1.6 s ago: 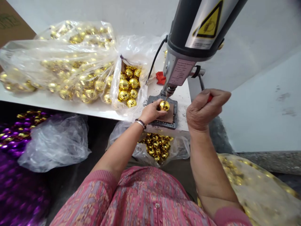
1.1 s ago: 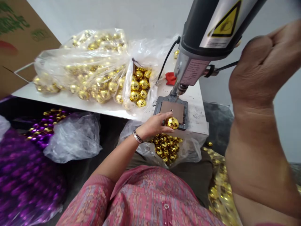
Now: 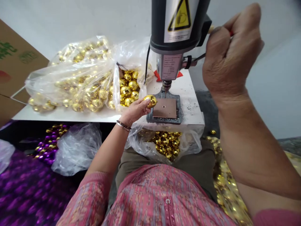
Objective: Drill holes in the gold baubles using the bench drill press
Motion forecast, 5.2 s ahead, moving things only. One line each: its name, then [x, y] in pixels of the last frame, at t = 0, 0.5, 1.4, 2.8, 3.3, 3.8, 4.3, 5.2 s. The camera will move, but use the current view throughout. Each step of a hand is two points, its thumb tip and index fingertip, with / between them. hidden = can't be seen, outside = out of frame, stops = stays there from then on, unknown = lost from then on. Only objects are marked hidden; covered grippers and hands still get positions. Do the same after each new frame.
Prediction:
drill press feed lever with red knob: [202, 56] [203, 56] [199, 74] [203, 60] [205, 60] [203, 60] [202, 60] hidden
gold bauble: [150, 101] [160, 103] [165, 103] [163, 105] hidden hidden hidden hidden
gold bauble: [129, 102] [129, 102] [129, 102] [129, 102] [131, 105] [143, 100] [156, 103] [161, 102]
left hand: [152, 99]/[152, 101] [163, 106]/[158, 101] [166, 109]/[165, 100] [167, 111]/[162, 102] [130, 105]/[133, 101] [145, 102]/[143, 95] [155, 100]/[156, 101] [162, 105]/[159, 99]
right hand: [209, 28]/[226, 32] [205, 31]/[224, 32] [194, 77]/[194, 79] [209, 41]/[208, 53] [216, 37]/[210, 50] [213, 40]/[213, 53] [205, 41]/[221, 48] unknown

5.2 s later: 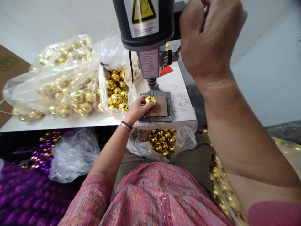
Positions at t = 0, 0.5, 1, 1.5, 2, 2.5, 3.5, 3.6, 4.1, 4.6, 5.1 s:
drill press feed lever with red knob: hidden hidden [178, 46] [183, 63] [182, 69] [186, 48] [185, 51] [183, 52] [182, 52] [181, 54] [184, 54]
gold bauble: [123, 107] [123, 107] [123, 107] [123, 107] [123, 107] [123, 107] [127, 104] [126, 102] [141, 112] [139, 115] [119, 134]
left hand: [152, 103]/[149, 98] [153, 102]/[149, 98] [158, 105]/[156, 98] [158, 106]/[156, 98] [159, 106]/[158, 101] [157, 107]/[154, 102] [131, 107]/[127, 104] [133, 104]/[127, 98] [136, 107]/[145, 101] [133, 108]/[145, 112] [118, 130]/[119, 131]

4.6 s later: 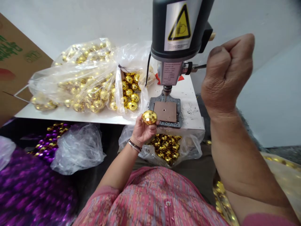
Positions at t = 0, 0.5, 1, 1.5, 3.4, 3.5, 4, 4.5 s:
drill press feed lever with red knob: [203, 67] [204, 67] [204, 68] [204, 68] [204, 54] [206, 57] [202, 75] [199, 79]
gold bauble: [149, 117] [126, 133] hidden hidden hidden hidden hidden hidden
gold bauble: [132, 106] [132, 106] [132, 106] [133, 105] [164, 107] stops
left hand: [144, 110]/[154, 115] [125, 130]/[126, 131] unknown
right hand: [214, 47]/[218, 60] [218, 49]/[209, 60] [218, 52]/[214, 65] [219, 53]/[214, 67] outside/[231, 14] [230, 14]/[235, 27] [201, 71]/[200, 80] [200, 85]/[198, 88]

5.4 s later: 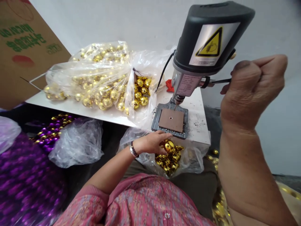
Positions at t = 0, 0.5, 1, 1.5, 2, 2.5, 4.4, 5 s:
drill press feed lever with red knob: [224, 81] [222, 81] [221, 82] [224, 75] [220, 70] [224, 70] [225, 78] [223, 81]
gold bauble: hidden hidden [146, 103] [165, 109] [168, 113] [171, 114] hidden hidden
left hand: [165, 155]/[173, 138] [142, 95]/[144, 94] [149, 106]/[148, 98] [171, 109]/[165, 108] [172, 117]/[168, 110] [174, 120]/[172, 110] [160, 127]/[162, 120] [146, 108]/[143, 99]
right hand: [246, 59]/[234, 76] [240, 65]/[234, 75] [238, 68]/[230, 77] [238, 49]/[247, 61] [258, 18]/[244, 34] [242, 23]/[256, 40] [256, 51]/[236, 68] [246, 58]/[233, 74]

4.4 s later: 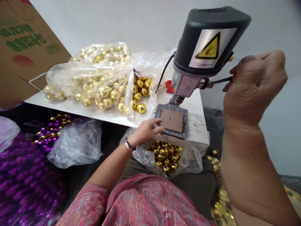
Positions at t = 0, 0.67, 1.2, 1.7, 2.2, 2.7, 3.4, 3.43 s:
drill press feed lever with red knob: [223, 80] [221, 83] [221, 72] [219, 71] [218, 72] [220, 90] [211, 99] [209, 100]
gold bauble: [142, 109] [142, 105] [162, 113] [167, 113] [171, 115] stops
left hand: [160, 128]/[161, 121] [146, 109]/[143, 100] [166, 112]/[163, 112] [171, 115]/[169, 110] [174, 120]/[172, 110] [175, 121]/[174, 112] [175, 121]/[174, 115] [175, 121]/[174, 115]
right hand: [252, 55]/[234, 71] [243, 61]/[231, 77] [253, 32]/[241, 48] [259, 23]/[242, 38] [251, 21]/[240, 36] [217, 89]/[221, 93] [207, 106]/[200, 105] [206, 107]/[200, 106]

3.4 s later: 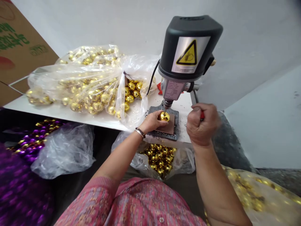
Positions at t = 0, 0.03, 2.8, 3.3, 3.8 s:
drill press feed lever with red knob: [198, 102] [196, 103] hidden hidden [208, 73]
left hand: [167, 123]/[166, 117] [167, 124]/[166, 117] [121, 128]/[124, 127] unknown

